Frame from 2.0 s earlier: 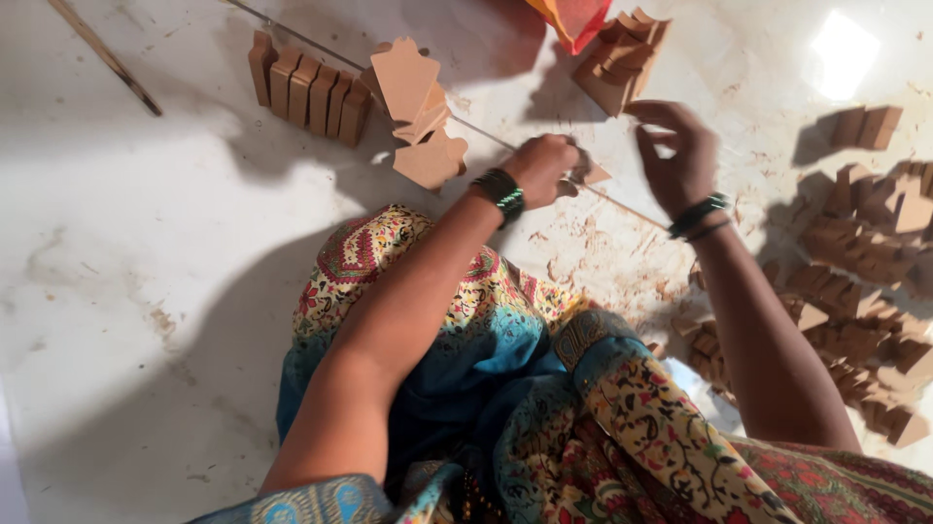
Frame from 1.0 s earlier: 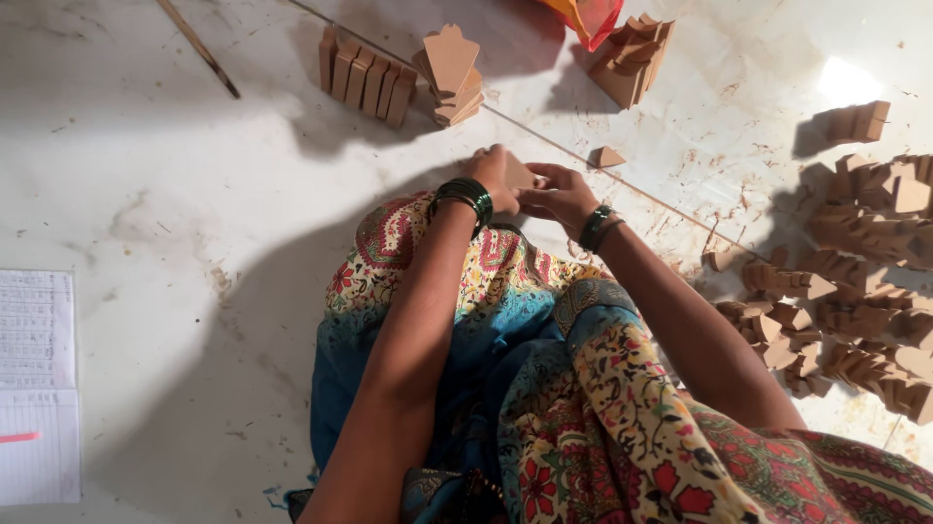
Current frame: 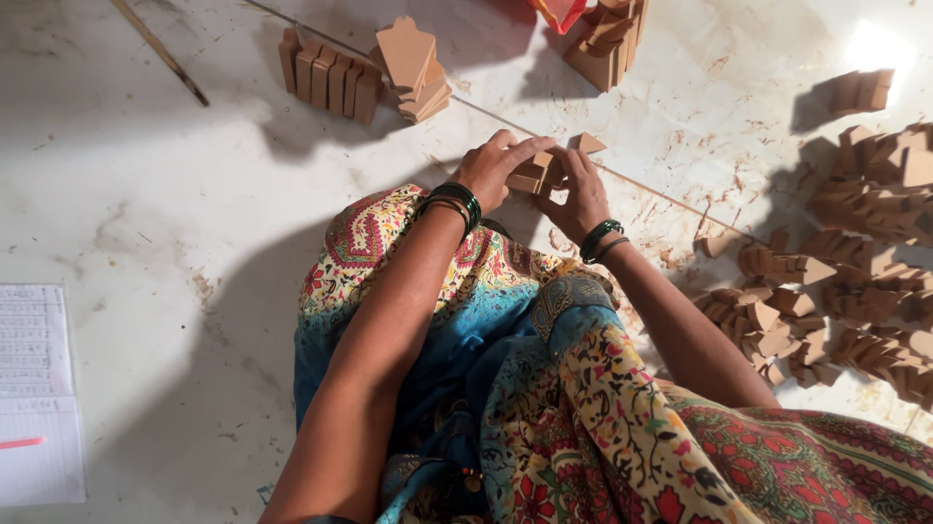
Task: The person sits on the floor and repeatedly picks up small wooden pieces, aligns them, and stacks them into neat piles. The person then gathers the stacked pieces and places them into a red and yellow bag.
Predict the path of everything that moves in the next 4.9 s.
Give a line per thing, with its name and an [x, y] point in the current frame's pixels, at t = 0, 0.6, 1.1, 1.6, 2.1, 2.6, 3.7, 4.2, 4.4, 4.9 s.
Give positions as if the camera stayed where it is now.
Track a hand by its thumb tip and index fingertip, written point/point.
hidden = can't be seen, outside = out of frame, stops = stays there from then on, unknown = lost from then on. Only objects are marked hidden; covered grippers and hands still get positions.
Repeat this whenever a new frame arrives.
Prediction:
short stack of scalloped wooden pieces: [531, 172] [530, 177] [532, 170] [537, 166] [534, 151] [524, 154] [545, 151] [604, 112] [571, 106] [533, 111]
tall stack of scalloped wooden pieces: [411, 67] [411, 67] [411, 67] [411, 67] [411, 67] [411, 67] [441, 71] [523, 143] [523, 155] [516, 152]
left hand: [499, 189]/[545, 142] [496, 198]/[512, 145] [511, 206]/[524, 140] [512, 178]/[524, 151] [525, 179]/[514, 140] [485, 83]/[457, 50] [445, 51]/[423, 29] [529, 129]/[534, 97] [538, 159]/[514, 79] [510, 163]/[488, 86]
right hand: [534, 199]/[548, 150] [532, 211]/[550, 148] [587, 194]/[582, 138] [566, 190]/[560, 127] [562, 178]/[560, 123] [567, 186]/[564, 141] [544, 181]/[549, 123] [641, 103]/[626, 93] [616, 90]/[596, 86] [580, 90]/[561, 100]

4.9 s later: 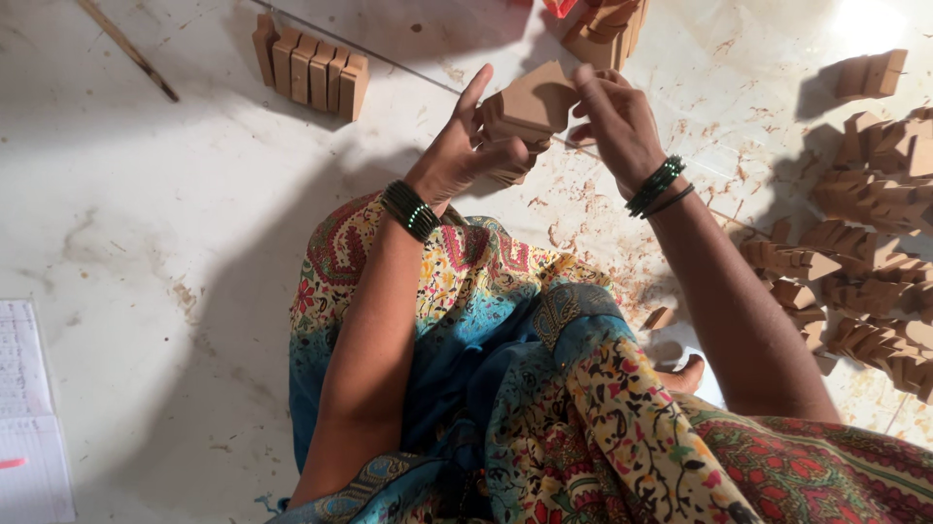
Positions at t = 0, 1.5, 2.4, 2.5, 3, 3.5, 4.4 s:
short stack of scalloped wooden pieces: [531, 102] [543, 129] [535, 156] [536, 150] [516, 156] [526, 161] [527, 132]
tall stack of scalloped wooden pieces: [513, 146] [544, 172] [579, 119] [586, 110] [513, 113] [530, 79] [530, 79]
left hand: [507, 159]/[481, 73] [526, 147]/[511, 111] [511, 131]/[535, 112] [505, 126]/[534, 111] [454, 95]/[455, 92] [495, 212]/[481, 105] [519, 170]/[532, 84]
right hand: [580, 79]/[559, 88] [598, 120]/[547, 132] [578, 146]/[569, 118] [569, 144]/[578, 110] [499, 193]/[560, 94] [566, 193]/[589, 142] [523, 162]/[540, 107]

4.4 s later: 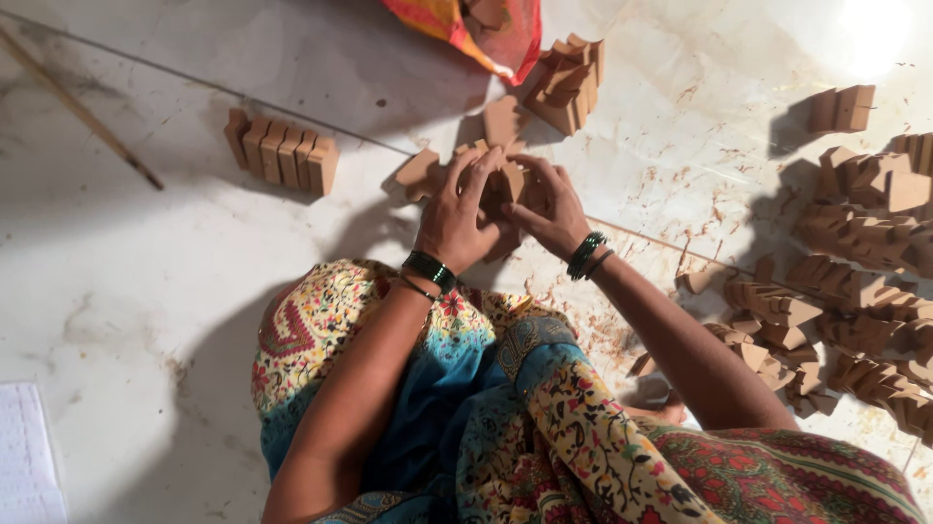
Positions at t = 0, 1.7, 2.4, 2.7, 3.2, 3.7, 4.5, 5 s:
short stack of scalloped wooden pieces: [500, 186] [482, 225] [481, 216] [488, 223] [494, 226] [534, 212] [553, 191] hidden
left hand: [496, 221]/[499, 144] [470, 134]/[445, 62] [465, 247]/[508, 150] [465, 248]/[515, 176] [485, 253]/[494, 224] [529, 230]/[524, 206] [483, 160]/[465, 143] [451, 207]/[451, 146]

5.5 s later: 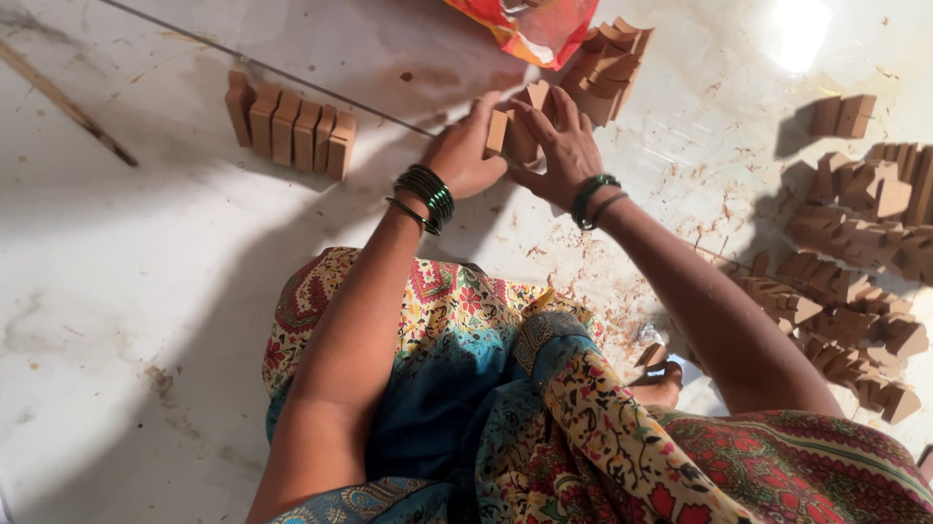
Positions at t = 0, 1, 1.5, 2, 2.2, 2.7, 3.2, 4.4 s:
small triangular wooden piece: [573, 200] [573, 200] [573, 200] [573, 200] [573, 200] [603, 222] [677, 219] hidden
tall stack of scalloped wooden pieces: [520, 125] [555, 156] [595, 160] hidden hidden hidden hidden hidden
left hand: [495, 160]/[489, 97] [513, 99]/[541, 109] [527, 108]/[552, 83] [501, 84]/[528, 57] [536, 100]/[552, 64] [548, 137]/[544, 114] [552, 199]/[551, 177] [545, 169]/[538, 142]
right hand: [510, 175]/[516, 100] [567, 167]/[588, 124] [619, 157]/[606, 123] outside [587, 131]/[582, 123] [593, 208]/[592, 199] [676, 208]/[662, 196] [791, 185]/[792, 172]

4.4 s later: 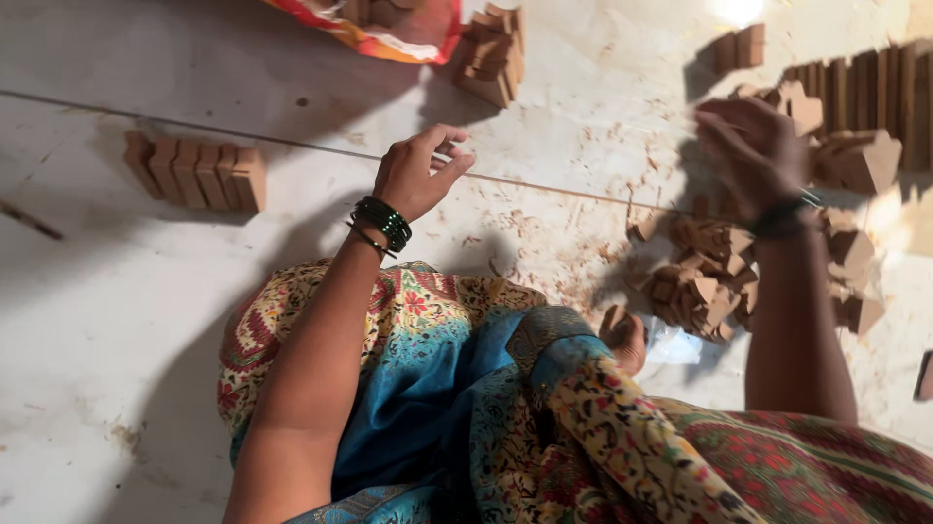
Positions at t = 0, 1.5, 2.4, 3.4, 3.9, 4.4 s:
stack of pointed wooden pieces: [491, 55] [463, 137] [489, 153] [492, 180] [448, 214] [448, 214]
left hand: [470, 161]/[460, 137] [451, 156]/[453, 111] [499, 193]/[482, 113] [501, 203]/[501, 170] [461, 156]/[451, 92] [443, 174]/[436, 133]
right hand: [706, 124]/[705, 112] [512, 156]/[504, 100] [525, 152]/[529, 130] [489, 23]/[483, 5] [531, 87]/[526, 68] [502, 136]/[483, 126]

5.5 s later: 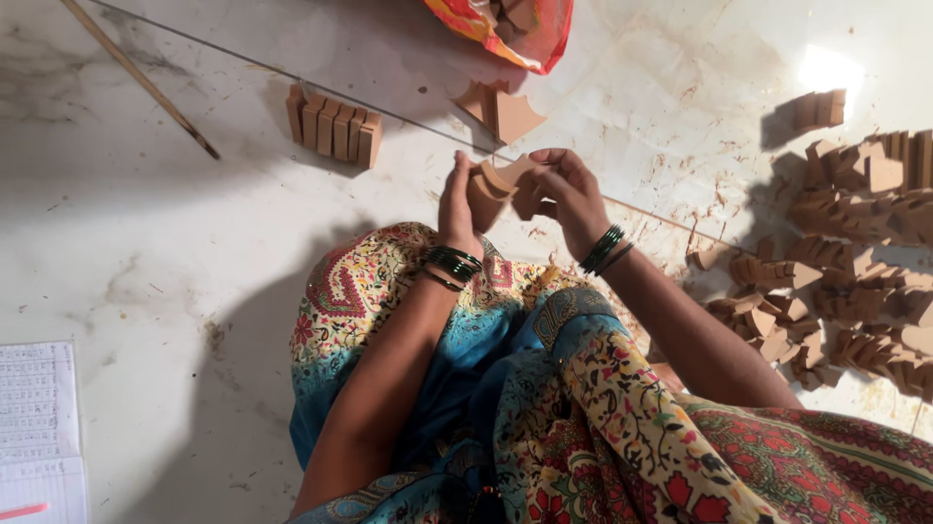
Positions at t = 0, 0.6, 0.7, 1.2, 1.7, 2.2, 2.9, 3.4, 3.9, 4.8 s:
stack of pointed wooden pieces: [499, 186] [506, 185] [514, 186] [526, 189] [553, 168] hidden hidden hidden hidden hidden
small bunch of pointed wooden pieces: [497, 111] [497, 111] [497, 111] [497, 111] [497, 111] [497, 111] [506, 142] [514, 147] [548, 194] [579, 158]
left hand: [456, 157]/[481, 162] [484, 161]/[502, 147] [490, 161]/[504, 151] [502, 165]/[508, 158] [483, 154]/[507, 146] [460, 117]/[452, 99] [481, 168]/[499, 94] [496, 150]/[490, 107] [521, 185]/[553, 148] [551, 139]/[572, 127]
right hand: [539, 171]/[535, 160] [493, 222]/[517, 161] [501, 217]/[524, 165] [514, 220]/[530, 173] [565, 172]/[572, 158] [567, 38]/[551, 36] [508, 171]/[527, 112] [541, 224]/[552, 174] [556, 240]/[563, 192] [578, 175]/[615, 135]

